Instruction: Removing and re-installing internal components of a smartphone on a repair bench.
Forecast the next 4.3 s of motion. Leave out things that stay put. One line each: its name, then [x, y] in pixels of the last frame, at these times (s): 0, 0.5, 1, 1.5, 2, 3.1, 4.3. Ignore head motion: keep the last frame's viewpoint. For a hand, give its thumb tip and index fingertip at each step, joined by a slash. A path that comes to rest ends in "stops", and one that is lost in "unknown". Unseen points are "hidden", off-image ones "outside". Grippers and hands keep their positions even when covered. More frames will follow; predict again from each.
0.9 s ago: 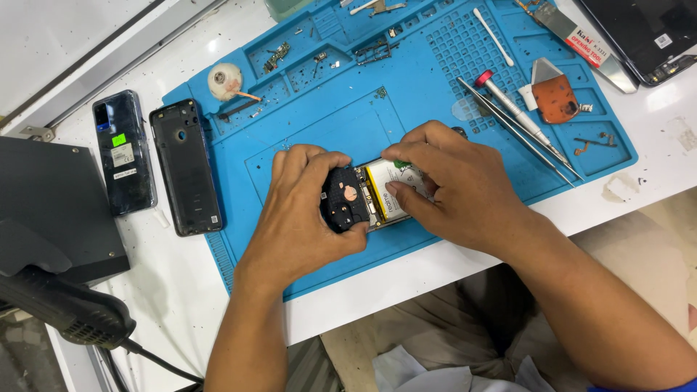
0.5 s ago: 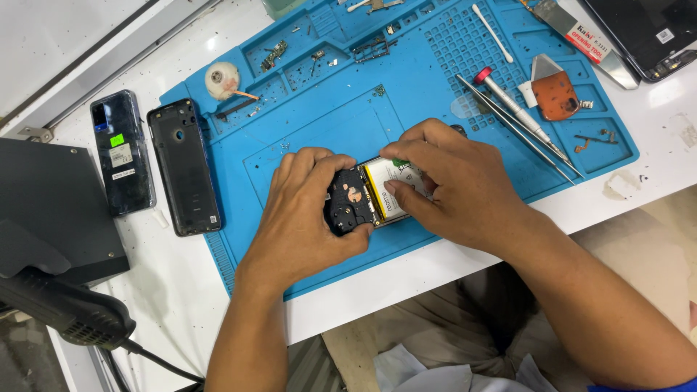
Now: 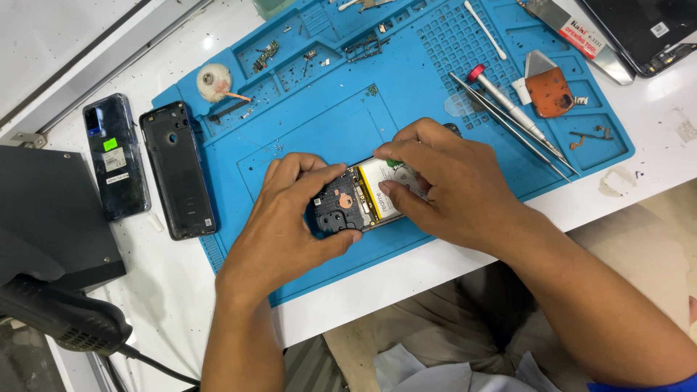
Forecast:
left hand: [356, 238]/[347, 165] [361, 237]/[350, 165] [363, 234]/[349, 165] [367, 235]/[351, 164] [364, 223]/[349, 168] [356, 215]/[351, 169] [346, 208]/[337, 176]

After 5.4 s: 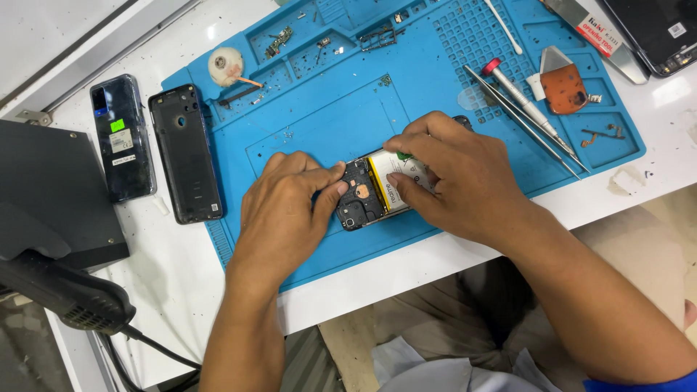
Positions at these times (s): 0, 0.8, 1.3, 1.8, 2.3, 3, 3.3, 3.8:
opened smartphone with exposed battery: [400, 175] [400, 172] [413, 189] [385, 189] [380, 191] stops
black plastic motherboard cover: [355, 195] [352, 192] [354, 198] [326, 188] [322, 190] stops
left hand: [343, 183]/[344, 168] [370, 226]/[342, 167] [377, 212]/[352, 185] [346, 188]/[350, 161] [337, 184]/[340, 165] [328, 182]/[329, 170] stops
right hand: [397, 176]/[388, 148] [392, 214]/[379, 157] [403, 187]/[414, 162] [401, 197]/[411, 180] [391, 198]/[399, 176] [381, 196]/[392, 174] stops

